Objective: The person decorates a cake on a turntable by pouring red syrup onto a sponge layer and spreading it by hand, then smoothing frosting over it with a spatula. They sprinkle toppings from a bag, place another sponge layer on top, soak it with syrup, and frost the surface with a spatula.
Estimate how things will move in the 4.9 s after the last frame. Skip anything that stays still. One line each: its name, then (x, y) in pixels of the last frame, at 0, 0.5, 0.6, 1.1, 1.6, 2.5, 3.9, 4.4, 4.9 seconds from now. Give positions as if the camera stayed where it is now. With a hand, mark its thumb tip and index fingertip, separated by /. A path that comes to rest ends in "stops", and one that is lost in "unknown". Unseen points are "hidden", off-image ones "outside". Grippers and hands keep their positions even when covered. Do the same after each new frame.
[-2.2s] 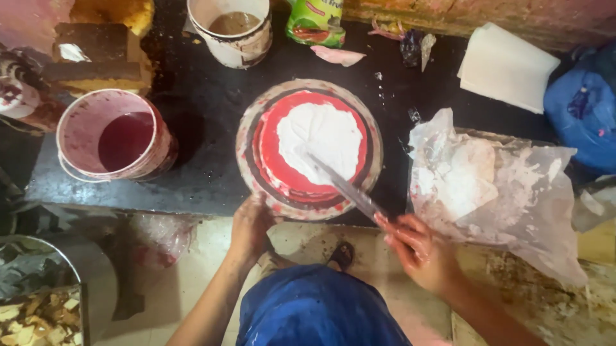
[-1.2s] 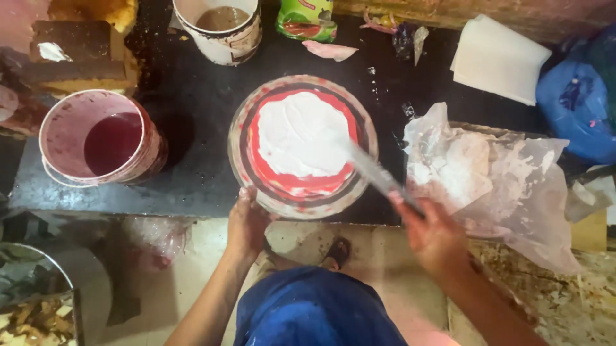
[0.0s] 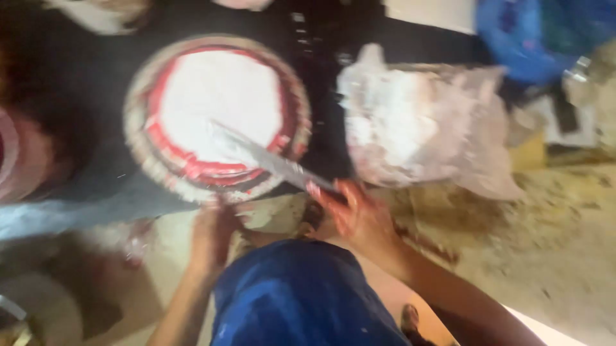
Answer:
long metal spatula: (313, 185) (439, 160) (435, 152) (413, 173) (403, 168) (296, 159) (278, 159) (265, 171) (302, 166)
round cake turntable: (218, 119) (186, 117) (186, 117) (186, 117) (186, 117) (188, 123) (182, 104) (179, 102) (195, 117)
red layer cake with white frosting: (219, 110) (184, 109) (184, 109) (184, 109) (184, 109) (185, 114) (179, 97) (176, 95) (193, 111)
left hand: (216, 202)/(234, 203) (218, 198)/(234, 193) (218, 199)/(233, 193) (231, 197)/(228, 194) (208, 198)/(224, 197) (142, 193)/(166, 192) (173, 194)/(194, 193) (177, 199)/(195, 196) (146, 194)/(174, 197)
right hand: (337, 202)/(324, 183) (448, 170)/(440, 147) (439, 165)/(431, 144) (420, 178)/(408, 163) (409, 182)/(404, 158) (324, 181)/(306, 166) (305, 184)/(287, 161) (303, 198)/(283, 177) (321, 192)/(297, 172)

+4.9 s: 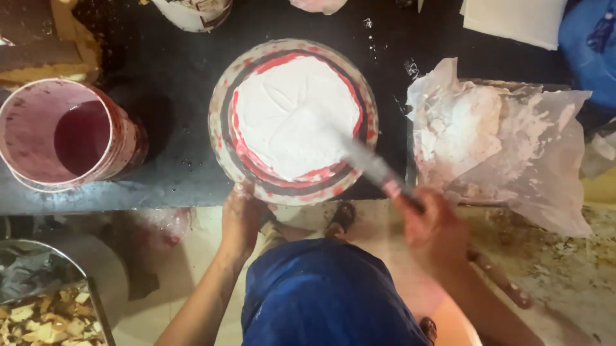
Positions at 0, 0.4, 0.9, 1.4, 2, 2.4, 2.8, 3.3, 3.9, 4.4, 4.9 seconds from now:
long metal spatula: (395, 187) (378, 193) (494, 225) (466, 240) (441, 230) (462, 229) (471, 214) (510, 226) (366, 169) (393, 152) (413, 144)
round cake turntable: (294, 122) (279, 121) (293, 126) (293, 126) (293, 126) (293, 126) (293, 126) (293, 126) (293, 126) (285, 124) (292, 118)
red layer cake with white frosting: (295, 117) (280, 116) (294, 120) (294, 120) (294, 120) (294, 120) (294, 120) (294, 120) (294, 120) (284, 116) (292, 112)
translucent sheet with white frosting: (495, 146) (495, 146) (495, 146) (495, 157) (497, 147) (510, 157) (531, 153) (499, 148) (488, 135) stops
left hand: (243, 186)/(262, 192) (280, 210)/(295, 210) (274, 207)/(283, 205) (417, 164)/(413, 160) (430, 156)/(426, 139) (454, 168)/(461, 145) (456, 176)/(482, 151) (429, 175)/(446, 144) (286, 225)/(284, 208) (303, 218)/(300, 205) (253, 189)/(270, 185)
right hand: (408, 216)/(391, 193) (401, 217)/(384, 198) (500, 239)/(498, 214) (466, 249)/(468, 225) (441, 241)/(450, 216) (468, 242)/(461, 218) (482, 218)/(472, 195) (523, 237)/(508, 208) (401, 195)/(384, 172) (418, 184)/(401, 164) (432, 179)/(421, 158)

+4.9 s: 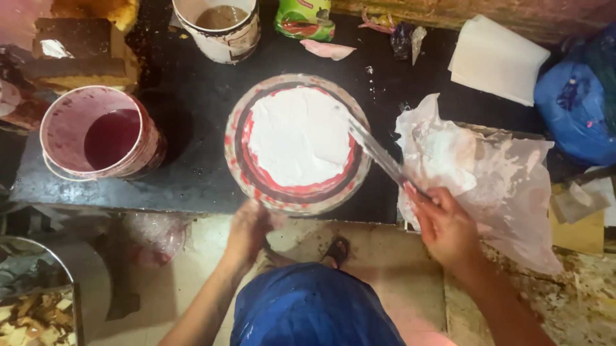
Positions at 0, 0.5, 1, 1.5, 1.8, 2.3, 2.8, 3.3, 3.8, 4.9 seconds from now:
long metal spatula: (399, 178) (387, 189) (358, 212) (381, 213) (363, 222) (392, 196) (349, 189) (352, 194) (416, 202) (212, 160)
left hand: (255, 201)/(271, 200) (258, 202)/(273, 205) (246, 193)/(262, 192) (246, 192)/(260, 191) (269, 209)/(283, 209) (240, 195)/(252, 194) (259, 196)/(269, 200) (241, 190)/(249, 185) (282, 220)/(280, 209) (199, 294)/(215, 287)
right hand: (415, 211)/(406, 190) (405, 226)/(395, 201) (386, 246)/(374, 221) (400, 248)/(392, 224) (390, 253)/(379, 231) (408, 234)/(396, 210) (370, 220)/(359, 197) (384, 222)/(365, 201) (415, 223)/(416, 196) (341, 135)/(340, 135)

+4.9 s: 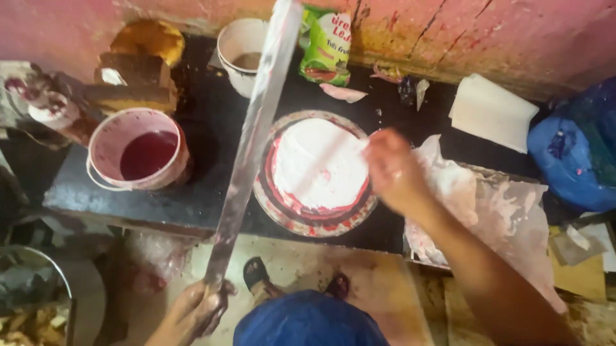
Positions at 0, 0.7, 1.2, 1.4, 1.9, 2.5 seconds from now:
long metal spatula: (243, 173) (289, 135) (397, 196) (373, 234) (410, 236) (477, 214)
round cake turntable: (318, 174) (318, 174) (318, 174) (310, 171) (330, 173) (308, 174)
red layer cake with white frosting: (320, 166) (320, 166) (320, 166) (314, 163) (333, 166) (309, 167)
left hand: (219, 297)/(232, 293) (296, 231)/(305, 231) (272, 207)/(257, 195) (254, 203)/(263, 202) (297, 221)/(302, 222) (291, 236)/(300, 242)
right hand: (363, 155)/(363, 156) (357, 150)/(357, 138) (413, 235)/(411, 225) (406, 272)/(401, 257) (438, 274)/(433, 257) (478, 241)/(484, 228)

